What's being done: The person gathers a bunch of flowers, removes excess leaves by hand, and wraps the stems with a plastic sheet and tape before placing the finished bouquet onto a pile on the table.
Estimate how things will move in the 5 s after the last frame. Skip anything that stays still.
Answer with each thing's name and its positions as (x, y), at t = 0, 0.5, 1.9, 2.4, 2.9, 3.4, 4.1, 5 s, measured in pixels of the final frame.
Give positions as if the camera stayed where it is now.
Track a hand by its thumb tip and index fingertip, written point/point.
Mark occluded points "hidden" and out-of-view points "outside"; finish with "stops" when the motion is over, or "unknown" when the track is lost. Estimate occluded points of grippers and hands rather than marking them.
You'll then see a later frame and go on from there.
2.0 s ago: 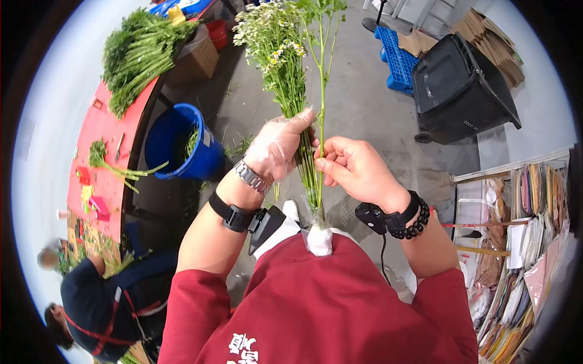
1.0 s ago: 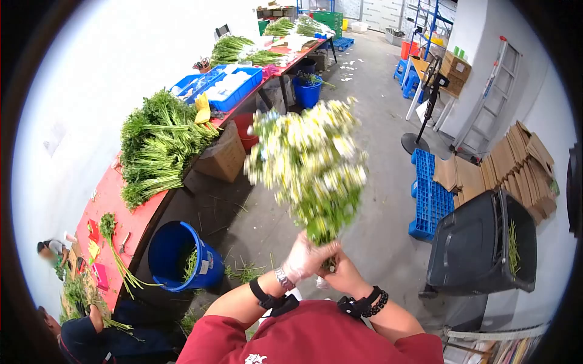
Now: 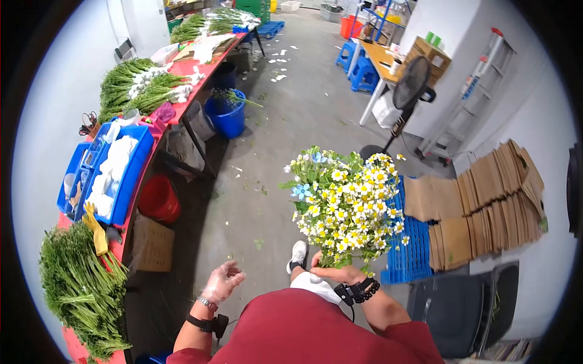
daisy bouquet with small blue flowers: (346, 218) (308, 94) (277, 17) (267, 17) (269, 17) (272, 19) (254, 13) (240, 7)
left hand: (244, 277)/(235, 262) (239, 257)/(237, 262) (245, 77)/(245, 82) (254, 53)/(254, 57) (277, 73)/(279, 77) (256, 90)/(258, 95) (222, 80)/(219, 84) (221, 36)/(220, 38)
right hand: (313, 270)/(314, 268) (311, 128)/(309, 128) (276, 27)/(276, 27) (261, 27)/(260, 28) (266, 23)/(265, 24) (270, 24)/(270, 27) (251, 18)/(250, 21) (235, 12)/(233, 14)

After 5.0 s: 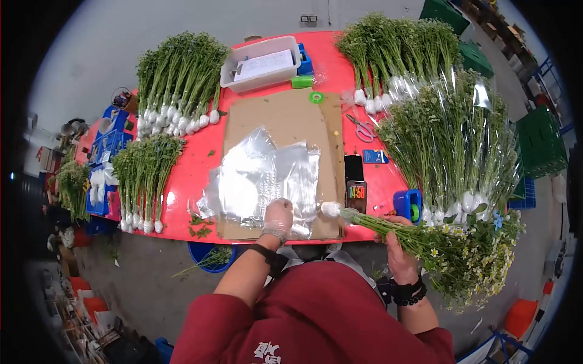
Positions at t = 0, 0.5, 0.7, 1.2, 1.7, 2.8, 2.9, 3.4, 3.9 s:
daisy bouquet with small blue flowers: (433, 244) (417, 207) (406, 200) (413, 205) (419, 195) (337, 147) (323, 143) (211, 134) (151, 182)
clear plastic flower sleeve: (269, 187) (261, 190) (257, 192) (260, 191) (269, 194) (246, 221) (240, 224) (218, 207) (155, 195)
left hand: (291, 206)/(288, 201) (284, 196)/(279, 205) (279, 197)/(277, 202) (283, 194)/(278, 203) (311, 197)/(306, 197) (241, 208)/(238, 172) (238, 201)/(229, 163) (211, 166)/(219, 141) (122, 164)/(121, 109)
right hand: (388, 233)/(388, 219) (383, 199)/(376, 187) (376, 194)/(366, 181) (370, 197)/(363, 189) (337, 198)/(334, 187) (305, 205)/(307, 188) (298, 201)/(309, 186) (221, 208)/(229, 158) (167, 203)/(156, 88)

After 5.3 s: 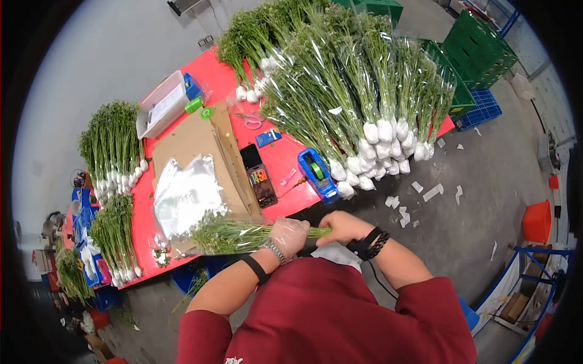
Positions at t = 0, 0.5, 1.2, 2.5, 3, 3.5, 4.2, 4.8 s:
daisy bouquet with small blue flowers: (255, 237) (275, 231) (287, 230) (324, 109) (382, 76) hidden hidden hidden
daisy bouquet with broad leaves and blue flowers: hidden hidden hidden hidden hidden hidden (118, 231) (105, 259)
clear plastic flower sleeve: (246, 237) (257, 238) (270, 238) (317, 96) (380, 66) hidden hidden hidden
left hand: (301, 234)/(300, 230) (329, 218)/(321, 215) (334, 211)/(325, 206) (334, 228)/(335, 194) (247, 305)/(240, 306) (207, 321)/(207, 323) (123, 255)/(122, 255) (123, 292)/(120, 289)
right hand: (319, 239)/(324, 228) (339, 217)/(341, 222) (336, 205)/(335, 209) (372, 186)/(367, 179) (369, 101)/(379, 90) (293, 200)/(294, 191) (247, 289)/(257, 286) (213, 255)/(218, 248)

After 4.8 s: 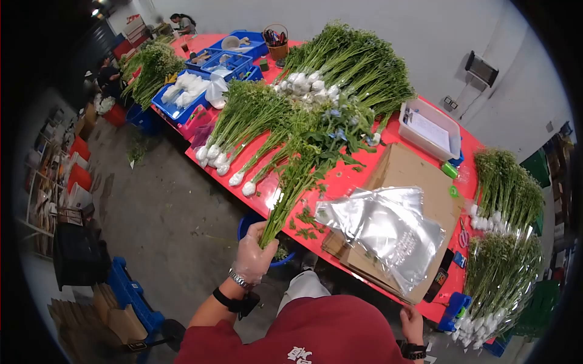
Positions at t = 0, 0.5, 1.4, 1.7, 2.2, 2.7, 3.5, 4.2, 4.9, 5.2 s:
daisy bouquet with broad leaves and blue flowers: (301, 177) (408, 293) (431, 353) (418, 345) (383, 336) (367, 320) (487, 342) (488, 336) (479, 329) (474, 336)
left hand: (274, 240)/(268, 226) (340, 355)/(351, 343) (346, 359)/(347, 363) (271, 277)/(269, 266) (290, 297)/(292, 283) (309, 299)/(310, 291) (428, 285)/(430, 261) (412, 261)/(403, 262) (418, 271)/(409, 272) (421, 260)/(412, 262)
right hand: (402, 312)/(405, 308) (375, 354)/(378, 327) (356, 358)/(356, 344) (358, 344)/(360, 334) (357, 346)/(367, 336) (382, 341)/(386, 336) (464, 332)/(473, 322) (483, 335)/(486, 323) (476, 326)/(477, 314) (467, 326)/(468, 315)

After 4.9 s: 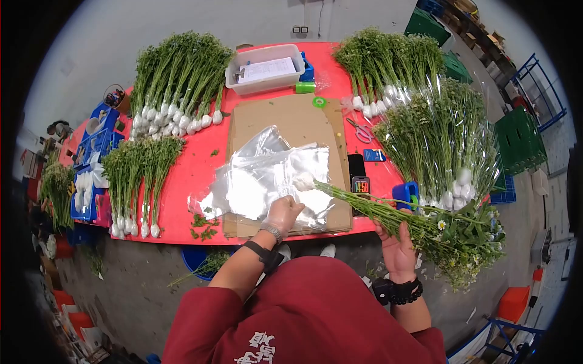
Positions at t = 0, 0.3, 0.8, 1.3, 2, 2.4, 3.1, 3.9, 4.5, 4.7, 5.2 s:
daisy bouquet with broad leaves and blue flowers: (414, 223) (414, 235) (426, 222) (362, 155) (338, 124) (328, 104) (312, 146) (367, 191) (386, 233) (392, 232) (422, 243)
clear plastic flower sleeve: (278, 187) (277, 186) (294, 189) (329, 190) (323, 165) (320, 133) (322, 147) (364, 182) (377, 231) (381, 230) (413, 242)
left hand: (301, 203)/(293, 210) (293, 192)/(290, 199) (339, 207)/(335, 208) (308, 171)/(318, 154) (276, 140)/(286, 131) (254, 125)/(267, 80) (312, 197)/(296, 158) (413, 240)/(432, 223) (411, 235)/(408, 233) (418, 239)/(414, 232) (436, 255)/(431, 251)
right hand: (405, 223)/(399, 208) (388, 231)/(384, 216) (381, 221)/(379, 206) (376, 169)/(362, 154) (358, 163)/(347, 141) (369, 143)/(363, 111) (347, 209)/(370, 187) (392, 245)/(391, 235) (420, 217)/(419, 219) (426, 242)/(424, 246) (426, 231)/(427, 225)

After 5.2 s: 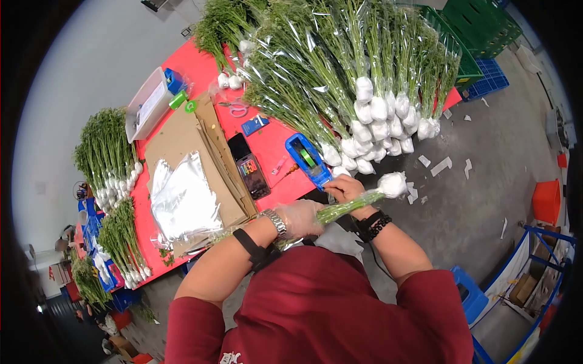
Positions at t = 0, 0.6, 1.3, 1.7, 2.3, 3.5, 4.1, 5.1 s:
daisy bouquet with broad leaves and blue flowers: (291, 226) (277, 203) (238, 172) (338, 10) (328, 40) hidden hidden hidden
daisy bouquet with white-wrapped base: (131, 235) (131, 235) (131, 235) (131, 235) (131, 235) (120, 253) (153, 278) (152, 294)
clear plastic flower sleeve: (260, 235) (254, 208) (220, 166) outside (318, 30) hidden hidden hidden
left hand: (324, 235)/(322, 227) (309, 198)/(310, 192) (298, 214)/(309, 192) (219, 256)/(203, 242) (191, 296)/(192, 297) (135, 285)/(138, 279) (177, 339)/(181, 335) (166, 339)/(167, 334)
right hand: (327, 192)/(325, 184) (337, 196)/(333, 199) (326, 209)/(326, 196) (350, 55)/(362, 36) (340, 79)/(351, 60) (196, 259)/(201, 251) (159, 313)/(164, 309) (150, 333)/(150, 334)

